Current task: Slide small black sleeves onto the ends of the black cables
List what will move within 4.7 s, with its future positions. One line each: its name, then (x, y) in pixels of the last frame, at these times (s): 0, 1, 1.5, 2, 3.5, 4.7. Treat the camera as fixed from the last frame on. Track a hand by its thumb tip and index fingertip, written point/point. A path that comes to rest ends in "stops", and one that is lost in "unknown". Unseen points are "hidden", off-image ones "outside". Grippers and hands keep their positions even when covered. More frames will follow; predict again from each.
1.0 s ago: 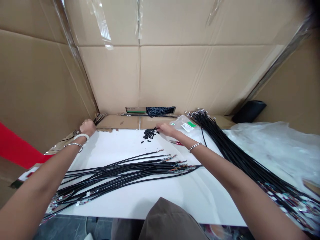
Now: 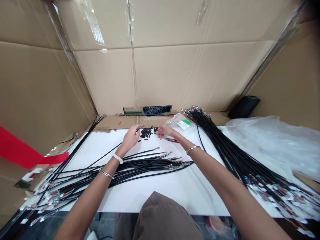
black cable: (95, 162) (100, 162) (103, 164) (105, 164) (101, 163) (100, 164)
small black sleeve: (157, 133) (150, 139) (155, 140) (154, 140) (155, 139) (152, 145)
left hand: (139, 130)/(143, 127) (147, 140)/(149, 140) (151, 145)/(155, 142) (153, 146)/(154, 144) (152, 141)/(153, 141) (151, 148)/(152, 140)
right hand: (154, 133)/(159, 134) (151, 139)/(152, 142) (155, 135)/(156, 139) (154, 139)/(155, 142) (155, 140)/(155, 140) (154, 144)/(153, 145)

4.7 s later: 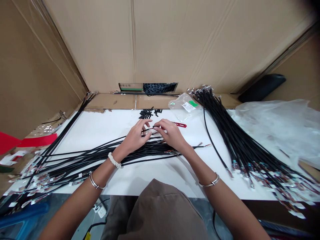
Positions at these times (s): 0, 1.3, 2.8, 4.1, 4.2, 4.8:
red utility knife: (179, 125) (175, 124) (172, 120) (157, 129) stops
left hand: (152, 132)/(152, 123) (148, 130)/(148, 134) (145, 129)/(144, 131) (147, 128)/(146, 131) stops
right hand: (154, 127)/(154, 129) (172, 124)/(172, 126) (166, 119)/(168, 122) (153, 129)/(155, 128) stops

